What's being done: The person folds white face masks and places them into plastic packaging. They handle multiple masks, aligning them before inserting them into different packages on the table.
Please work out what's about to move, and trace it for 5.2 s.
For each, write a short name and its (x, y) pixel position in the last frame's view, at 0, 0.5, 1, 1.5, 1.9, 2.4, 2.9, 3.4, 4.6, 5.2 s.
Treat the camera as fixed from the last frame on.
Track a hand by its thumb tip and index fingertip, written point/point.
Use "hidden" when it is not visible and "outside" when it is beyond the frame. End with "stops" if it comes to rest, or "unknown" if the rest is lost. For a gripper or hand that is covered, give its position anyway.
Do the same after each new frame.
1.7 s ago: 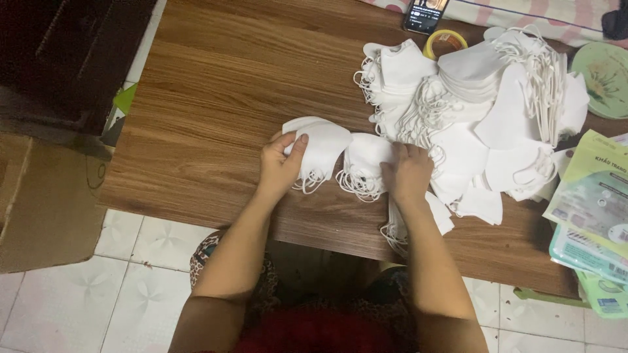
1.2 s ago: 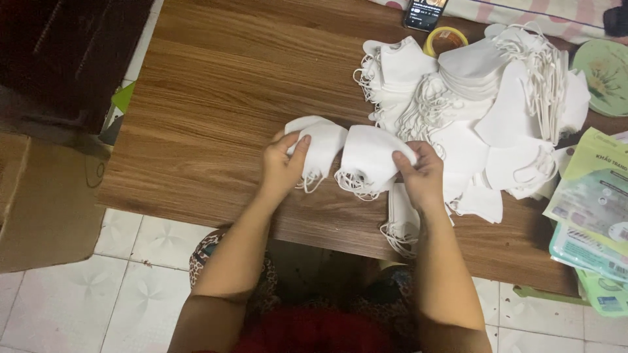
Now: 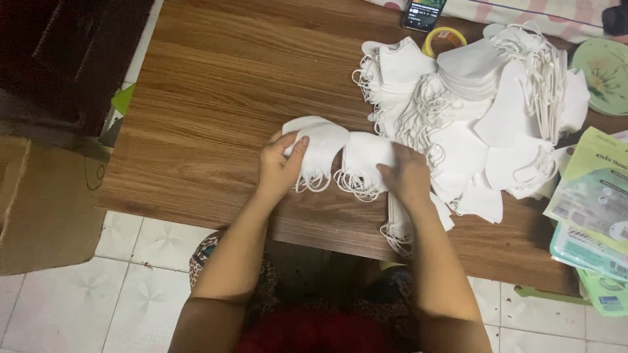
stack of white face masks: (317, 149) (317, 148) (328, 158) (340, 170) (326, 160) (313, 183) (317, 176) (326, 178) stops
left hand: (305, 140)/(307, 136) (303, 138)/(307, 136) (317, 144)/(320, 143) (333, 158)/(330, 152) (313, 145)/(312, 141) (303, 156)/(303, 132) (307, 137)/(321, 147) (309, 145)/(321, 157) (304, 131)/(314, 147) (308, 132)/(318, 146)
right hand: (380, 168)/(395, 146) (382, 164)/(392, 157) (373, 165)/(380, 158) (355, 172)/(364, 167) (359, 168)/(372, 155) (332, 194)/(333, 171) (328, 199)/(328, 190) (341, 183)/(353, 157) (356, 173)/(360, 150) (357, 175)/(357, 157)

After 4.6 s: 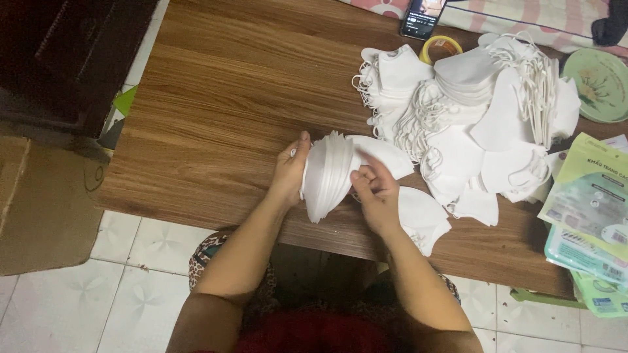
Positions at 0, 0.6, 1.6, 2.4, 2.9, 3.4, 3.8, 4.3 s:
right hand: (356, 174)/(360, 152) (357, 176)/(357, 159) (348, 182)/(352, 165) (352, 178)/(350, 160) (349, 182)/(347, 168) (352, 180)/(349, 166) (352, 177)/(356, 151) (345, 183)/(348, 161)

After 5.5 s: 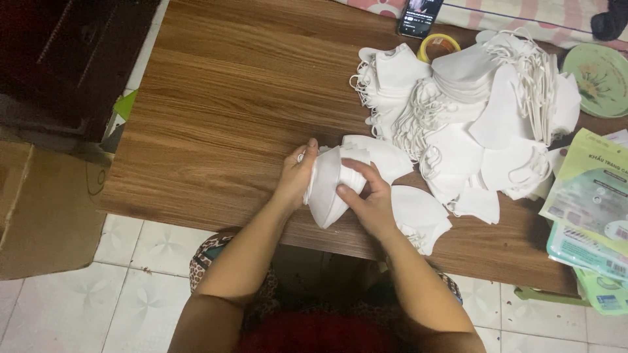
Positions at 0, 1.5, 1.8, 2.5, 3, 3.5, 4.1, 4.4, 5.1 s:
stack of white face masks: (332, 183) (326, 176) (323, 172) (331, 171) (340, 164) (261, 110) (231, 104) (217, 104) (338, 167)
light green plastic mask pouch: (591, 189) (591, 189) (591, 189) (591, 189) (591, 189) (608, 189) outside (354, 190) (282, 190)
left hand: (315, 139)/(322, 153) (313, 187)/(312, 168) (311, 185)/(307, 170) (322, 185)/(322, 163) (323, 184)/(321, 162) (272, 132)/(267, 123) (246, 135)/(245, 117) (236, 124)/(232, 115) (317, 183)/(317, 167)
right hand: (337, 188)/(344, 162) (330, 195)/(338, 180) (334, 191)/(341, 174) (336, 187)/(339, 173) (350, 183)/(365, 158) (526, 215)/(562, 190) (625, 187)/outside (356, 168)/(347, 166) (375, 174)/(351, 165)

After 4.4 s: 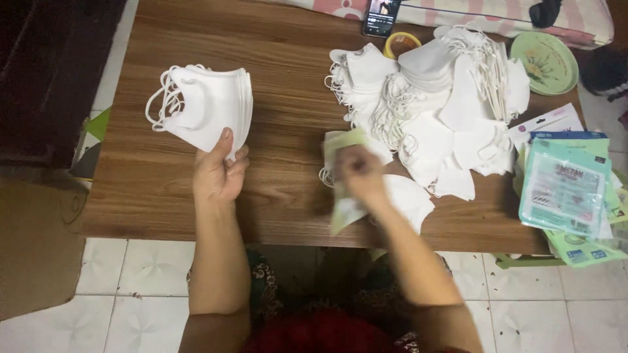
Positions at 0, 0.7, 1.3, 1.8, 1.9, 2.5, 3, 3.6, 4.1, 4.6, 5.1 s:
stack of white face masks: (209, 108) (328, 161) (383, 141) (371, 154) (349, 164) (328, 166) (323, 167) (301, 173) (321, 217) (318, 186) (321, 188)
light green plastic mask pouch: (346, 179) (276, 188) (277, 188) (268, 188) (270, 181) (261, 157) (280, 153) (302, 168) (323, 206) (330, 167) (331, 166)
left hand: (229, 126)/(223, 118) (310, 177)/(308, 163) (317, 187)/(298, 184) (306, 185)/(297, 173) (304, 176)/(299, 166) (292, 156)/(291, 150) (308, 163)/(310, 152) (341, 187)/(349, 169) (345, 189)/(333, 150) (296, 153)/(301, 154) (294, 148)/(295, 148)
right hand: (344, 160)/(336, 159) (363, 163)/(339, 158) (387, 146)/(394, 132) (380, 154)/(384, 139) (361, 165)/(356, 159) (325, 168)/(330, 159) (330, 172)/(337, 165) (329, 173)/(331, 163) (344, 167)/(347, 158) (386, 145)/(406, 131) (345, 169)/(348, 155)

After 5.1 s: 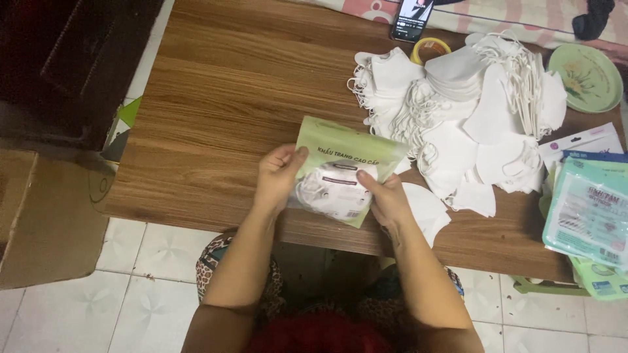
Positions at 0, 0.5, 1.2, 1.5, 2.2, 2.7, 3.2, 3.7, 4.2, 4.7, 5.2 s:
stack of white face masks: (333, 191) (255, 155) (202, 107) stops
light green plastic mask pouch: (343, 171) (258, 138) (205, 97) stops
thin bunch of white face masks: hidden hidden hidden (366, 164) (356, 168) (353, 180) (318, 150) (318, 150) (322, 158) (347, 176) (347, 178)
left hand: (306, 150)/(307, 150) (259, 142)/(246, 132) (253, 143)/(244, 131) (268, 144)/(263, 132) (333, 154)/(334, 147) (342, 160)/(342, 150) (298, 137)/(306, 134) (297, 135)/(306, 133) (311, 142)/(319, 141) (329, 152)/(336, 150) (332, 155)/(340, 155)
right hand: (358, 175)/(362, 160) (270, 167)/(276, 161) (273, 126)/(279, 116) (376, 156)/(385, 143) (358, 177)/(375, 151) (363, 172)/(368, 167) (359, 179)/(371, 149) (362, 180)/(379, 145) (376, 162)/(379, 159) (367, 165)/(369, 165) (353, 174)/(361, 161)

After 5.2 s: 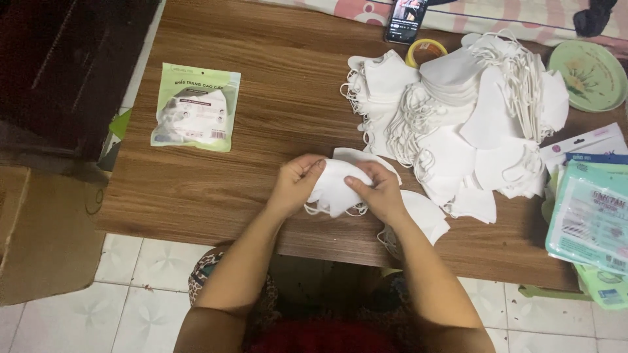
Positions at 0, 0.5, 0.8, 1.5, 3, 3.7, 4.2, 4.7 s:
thin bunch of white face masks: (337, 186) (303, 150) (304, 153) (303, 155) (333, 173) (335, 171) (319, 162) (316, 163)
left hand: (321, 163)/(329, 163) (286, 144)/(291, 141) (281, 142)/(287, 141) (285, 146)/(290, 143) (308, 154)/(316, 154) (310, 153)/(320, 152) (296, 152)/(309, 144) (295, 155)/(308, 148)
right hand: (343, 181)/(351, 168) (364, 168)/(371, 157) (355, 183)/(370, 154) (359, 175)/(368, 164) (352, 169)/(356, 166) (349, 169)/(355, 169) (367, 165)/(377, 153) (360, 182)/(375, 155)

